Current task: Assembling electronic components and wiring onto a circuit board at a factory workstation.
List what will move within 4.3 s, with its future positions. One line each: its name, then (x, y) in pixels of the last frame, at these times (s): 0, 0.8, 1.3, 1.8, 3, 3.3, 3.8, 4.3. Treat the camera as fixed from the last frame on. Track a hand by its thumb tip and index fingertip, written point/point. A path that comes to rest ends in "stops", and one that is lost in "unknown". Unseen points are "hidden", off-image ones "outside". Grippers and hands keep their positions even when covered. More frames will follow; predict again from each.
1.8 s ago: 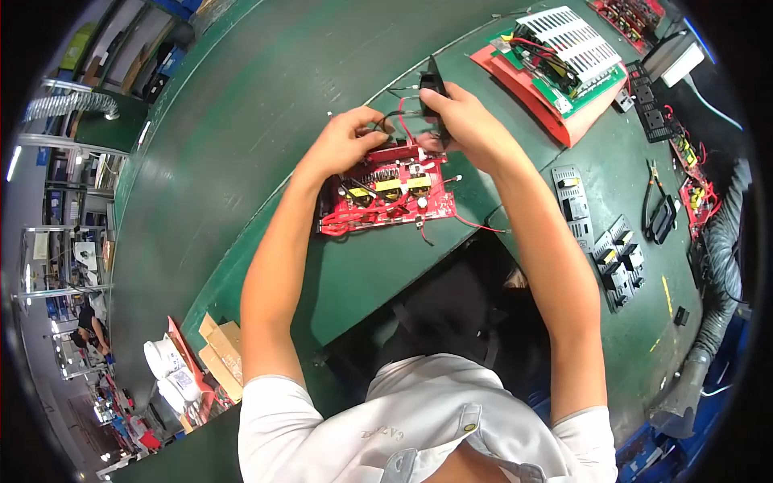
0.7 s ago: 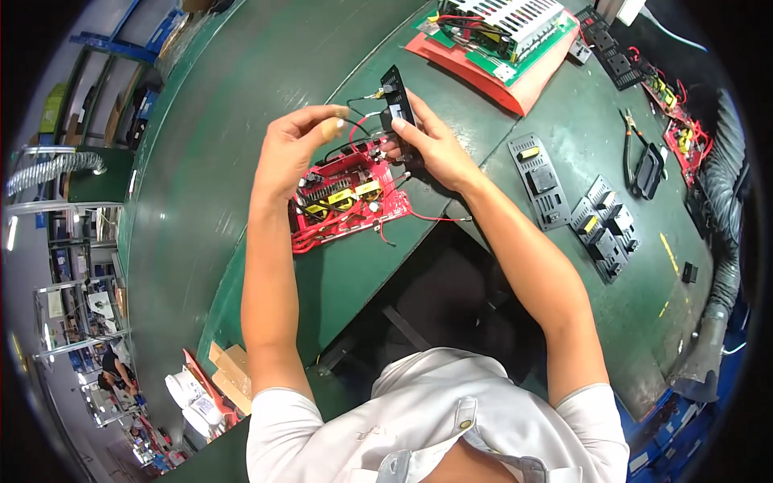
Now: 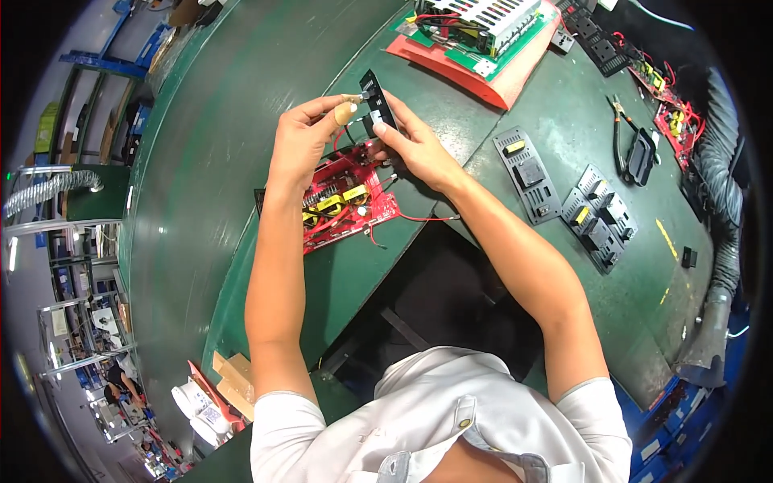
black plastic socket panel: (378, 111) (382, 118) (387, 125) (388, 112) (383, 114) (386, 119) (387, 114) (392, 132)
left hand: (349, 107)/(352, 101) (347, 110)/(348, 98) (349, 109)/(348, 102) (349, 110)/(351, 100) (348, 110)/(351, 98) (347, 109)/(348, 99) (355, 105)/(352, 93) (375, 186)/(381, 164)
right hand: (373, 126)/(374, 93) (372, 136)/(376, 86) (374, 138)/(372, 87) (381, 130)/(385, 89) (377, 135)/(379, 89) (377, 135)/(378, 89) (374, 129)/(382, 84) (409, 231)/(413, 200)

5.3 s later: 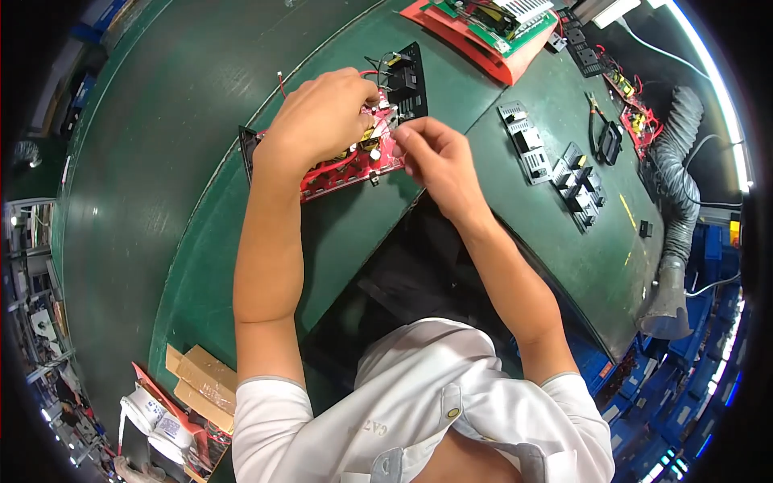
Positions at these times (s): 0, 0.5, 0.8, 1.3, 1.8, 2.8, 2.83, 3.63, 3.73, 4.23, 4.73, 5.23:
black plastic socket panel: (408, 85) (408, 85) (408, 85) (408, 85) (408, 85) (408, 85) (408, 85) (408, 85) (408, 85) (405, 73) (402, 70) (403, 67)
left hand: (365, 114)/(365, 96) (355, 101)/(350, 82) (355, 99)/(349, 79) (361, 106)/(359, 88) (375, 119)/(375, 97) (438, 154)/(437, 146) (438, 153)/(437, 146) (438, 130)/(440, 117) (426, 114)/(427, 103) (395, 114)/(394, 107) (389, 108)/(387, 98) (384, 110)/(383, 100)
right hand: (399, 128)/(391, 136) (394, 191)/(383, 160) (383, 184)/(375, 147) (373, 172)/(374, 147) (444, 163)/(449, 135) (462, 147)/(451, 141) (463, 147)/(452, 142) (452, 123)/(442, 134) (445, 107)/(437, 115) (408, 109)/(409, 84) (412, 101)/(407, 85) (414, 98)/(408, 80)

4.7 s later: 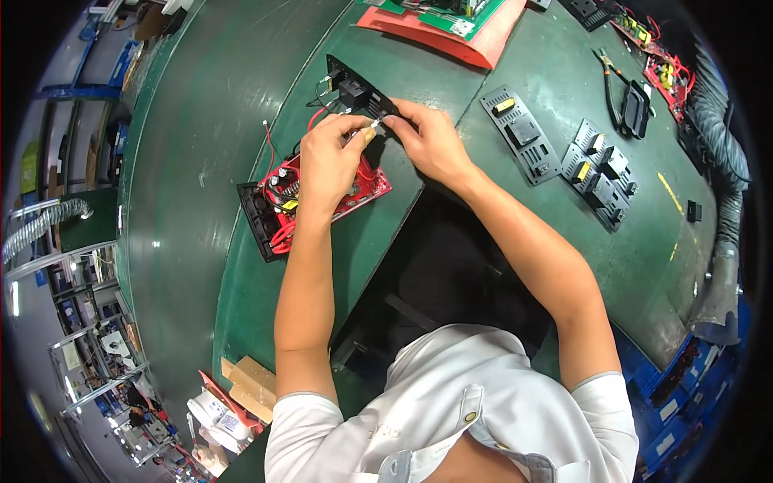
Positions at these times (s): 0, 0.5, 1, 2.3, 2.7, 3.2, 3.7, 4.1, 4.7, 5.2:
left hand: (367, 132)/(364, 120) (363, 134)/(362, 123) (364, 133)/(361, 123) (384, 172)/(377, 121) (356, 183)/(343, 147) (382, 182)/(373, 160) (379, 184)/(369, 161) (375, 195)/(360, 159) (378, 181)/(375, 167) (362, 144)/(359, 132)
right hand: (386, 118)/(380, 101) (385, 116)/(377, 97) (387, 118)/(377, 94) (393, 159)/(395, 161) (425, 146)/(422, 137) (395, 160)/(393, 154) (393, 164)/(388, 153) (399, 168)/(383, 137) (395, 169)/(393, 169) (388, 122)/(403, 88)

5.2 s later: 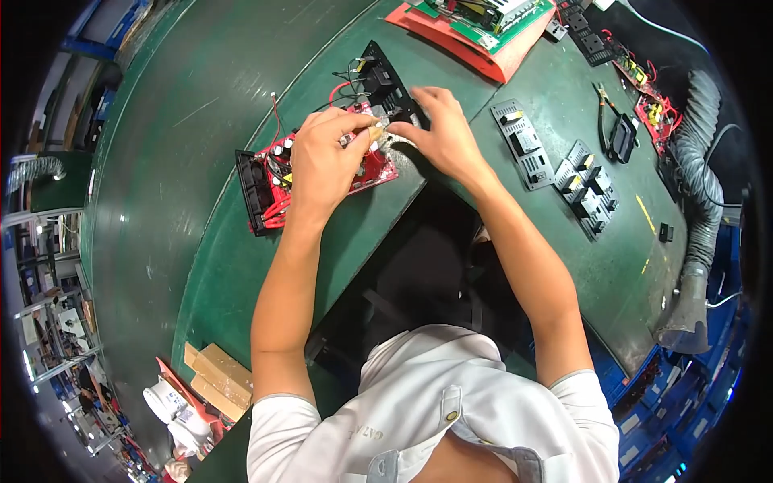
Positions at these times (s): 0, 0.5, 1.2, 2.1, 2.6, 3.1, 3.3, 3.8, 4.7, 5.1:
red circuit board with wires: (308, 171) (308, 171) (308, 171) (308, 171) (308, 171) (320, 168) (317, 171) (173, 199) (136, 331) (136, 331)
black plastic socket panel: (390, 87) (407, 92) (370, 86) (377, 85) (384, 96) (379, 93) (379, 93) (187, 134) (146, 204) (131, 238)
left hand: (372, 135)/(370, 122) (394, 136)/(390, 127) (356, 139)/(352, 129) (370, 136)/(368, 126) (326, 156)/(310, 121) (260, 186)/(241, 148) (258, 186)/(240, 150) (148, 228)/(137, 217) (141, 174)/(127, 158) (485, 145)/(531, 141)
right hand: (397, 119)/(414, 89) (424, 127)/(422, 105) (389, 130)/(383, 104) (395, 139)/(391, 105) (397, 134)/(396, 112) (421, 162)/(423, 139) (440, 205)/(442, 181) (557, 215)/(578, 178) (564, 218)/(602, 169) (562, 212)/(591, 174)

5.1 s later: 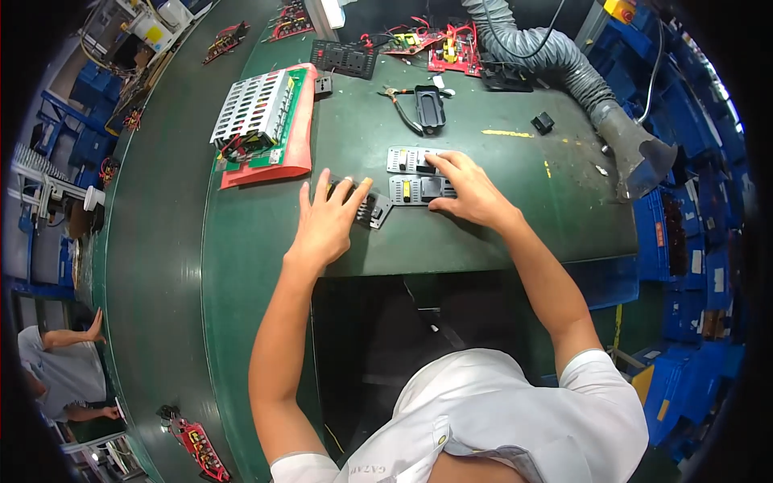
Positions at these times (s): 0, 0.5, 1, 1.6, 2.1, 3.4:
black plastic socket panel: (362, 203) (304, 236) (293, 252) (272, 228) (265, 213) (274, 238)
black plastic socket panel: (423, 190) (378, 194) (365, 197) stops
black plastic socket panel: (418, 161) (368, 167) (352, 171) stops
left hand: (335, 216)/(362, 184) (295, 257)/(302, 221) (299, 267)/(300, 233) (243, 303)/(226, 281) (240, 305)/(230, 282) (274, 275)/(255, 259)
right hand: (435, 204)/(430, 156) (394, 201)/(382, 166) (346, 221)/(331, 183) (286, 235)/(276, 215) (283, 218)/(273, 205) (281, 247)/(265, 224)

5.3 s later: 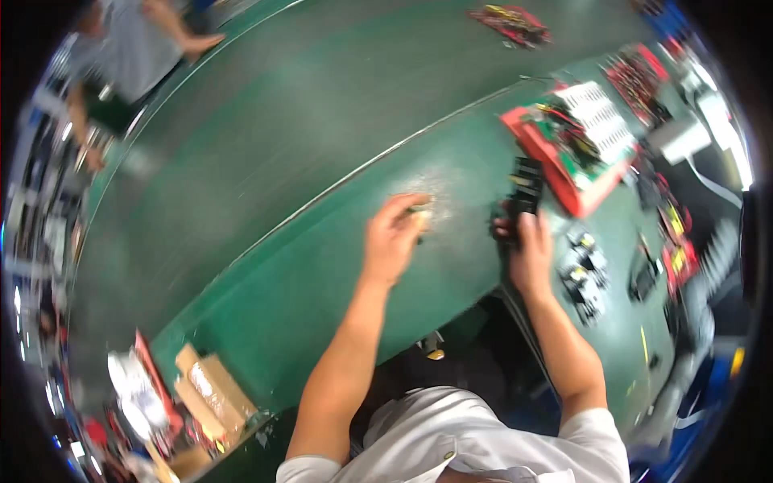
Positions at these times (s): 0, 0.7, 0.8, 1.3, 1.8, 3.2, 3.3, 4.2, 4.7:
black plastic socket panel: (523, 199) (506, 201) (504, 201) (486, 208) (486, 206) (548, 190) (549, 187) (506, 182) (515, 178)
red circuit board with wires: (512, 24) (512, 24) (512, 24) (508, 27) (486, 33) (398, 243) stops
left hand: (430, 217)/(432, 198) (428, 181)/(431, 165) (442, 147)/(443, 130) (517, 51)/(515, 32) (493, 43)/(494, 34) (437, 205)/(441, 169) (442, 197)/(447, 163) (453, 165)/(445, 162) (470, 178)/(467, 167)
right hand: (522, 221)/(518, 206) (500, 223)/(525, 188) (497, 226)/(519, 190) (486, 247)/(511, 201) (482, 245)/(509, 201) (539, 199)/(549, 178) (540, 199)/(549, 178) (516, 178)/(497, 169) (529, 172)/(508, 165)

